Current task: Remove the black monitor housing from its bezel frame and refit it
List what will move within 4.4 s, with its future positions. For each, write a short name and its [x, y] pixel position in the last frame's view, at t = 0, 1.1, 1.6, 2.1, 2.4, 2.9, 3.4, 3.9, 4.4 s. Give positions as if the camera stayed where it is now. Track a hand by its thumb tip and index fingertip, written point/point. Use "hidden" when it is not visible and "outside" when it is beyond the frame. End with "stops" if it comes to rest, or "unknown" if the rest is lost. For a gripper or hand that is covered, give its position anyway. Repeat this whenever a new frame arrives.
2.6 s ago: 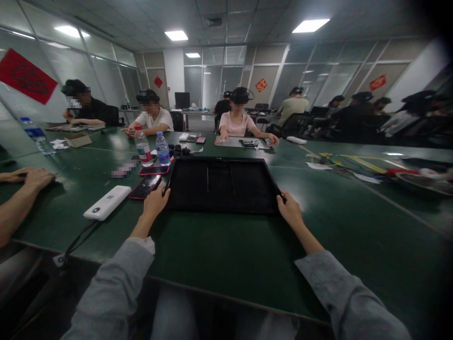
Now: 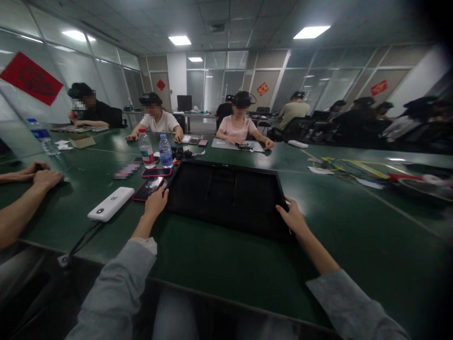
black monitor back housing: [225, 195] hidden hidden [369, 216] stops
black monitor bezel frame: [225, 194] hidden hidden [330, 184] [270, 174] [237, 176] [235, 184] [223, 172] [220, 191]
left hand: [167, 190]/[165, 188] [169, 191]/[169, 194] [170, 191]/[169, 194] [168, 191]/[169, 191] [166, 186]/[163, 181] [169, 184]/[158, 177] [164, 180]/[165, 179] [164, 185]/[160, 181] [169, 194]/[166, 194]

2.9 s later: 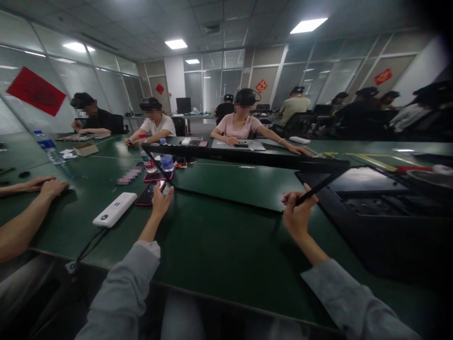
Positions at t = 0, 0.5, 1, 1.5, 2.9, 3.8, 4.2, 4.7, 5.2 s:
black monitor bezel frame: [237, 178] [236, 186] [224, 174] [222, 193] stops
left hand: [171, 188]/[160, 182] [165, 184]/[167, 183] [166, 189]/[162, 185] [171, 198]/[168, 197] [171, 198]/[170, 197] [170, 196]/[170, 194] [177, 198]/[174, 194] [188, 205]/[186, 199] [190, 214]/[188, 202]
right hand: [290, 195]/[302, 186] [300, 191]/[303, 187] [278, 201]/[277, 194] [280, 206]/[280, 202] [280, 207]/[278, 199] [280, 209]/[278, 198] [282, 207]/[277, 199] stops

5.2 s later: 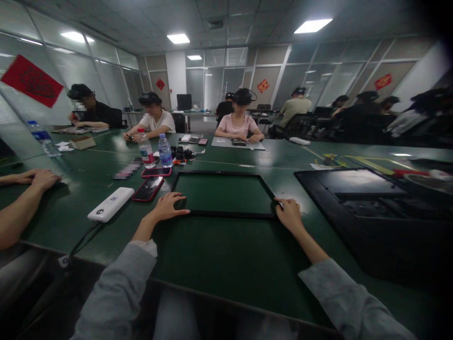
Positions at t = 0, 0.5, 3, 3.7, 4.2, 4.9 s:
black monitor back housing: [373, 212] [373, 212] hidden [218, 187] stops
black monitor bezel frame: [222, 194] [222, 193] [238, 163] [229, 179] [222, 182] [224, 177]
left hand: [188, 211]/[186, 198] [187, 217]/[187, 198] [188, 193]/[184, 190] [188, 198]/[183, 194] [183, 198]/[180, 200] [165, 191]/[168, 183]

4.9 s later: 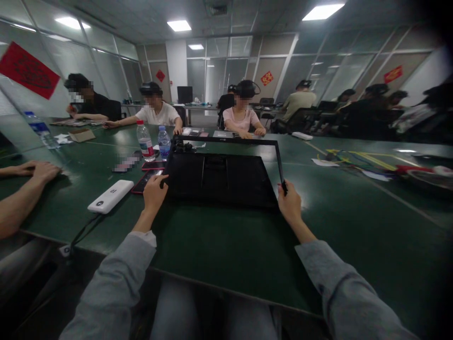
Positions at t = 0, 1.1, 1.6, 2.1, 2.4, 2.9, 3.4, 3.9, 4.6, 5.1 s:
black monitor bezel frame: [224, 170] [216, 177] stops
left hand: [164, 184]/[168, 175] [162, 186]/[160, 180] stops
right hand: [280, 187]/[281, 179] [272, 191]/[272, 185] [272, 192]/[272, 184] [271, 192]/[271, 184] [271, 193]/[271, 185] [273, 190]/[275, 184] [273, 193]/[274, 184] [273, 192]/[275, 183] [257, 194]/[267, 177] [257, 194]/[268, 176]

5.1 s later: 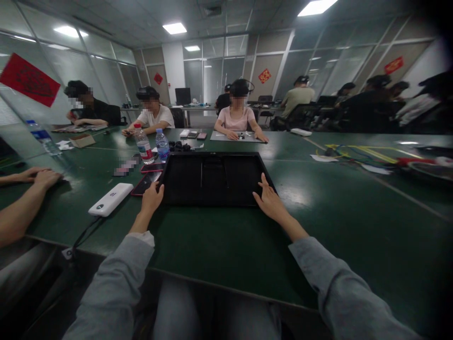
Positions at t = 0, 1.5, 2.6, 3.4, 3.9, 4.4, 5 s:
left hand: [162, 186]/[159, 182] [170, 185]/[164, 174] [172, 187]/[170, 179] [173, 188]/[174, 181] [173, 188]/[174, 182] [173, 188]/[173, 181] [173, 187]/[172, 179]
right hand: [254, 192]/[264, 173] [256, 192]/[264, 174] [256, 192]/[258, 180] [256, 192]/[263, 174] [256, 192]/[260, 176] [256, 192]/[262, 175] [258, 191]/[257, 180]

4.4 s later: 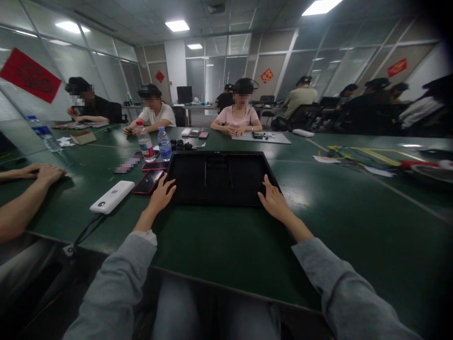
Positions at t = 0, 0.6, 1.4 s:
left hand: [175, 186]/[175, 180] [175, 186]/[174, 177] [165, 182]/[164, 178]
right hand: [259, 192]/[266, 175] [261, 191]/[260, 181] [277, 196]/[277, 186]

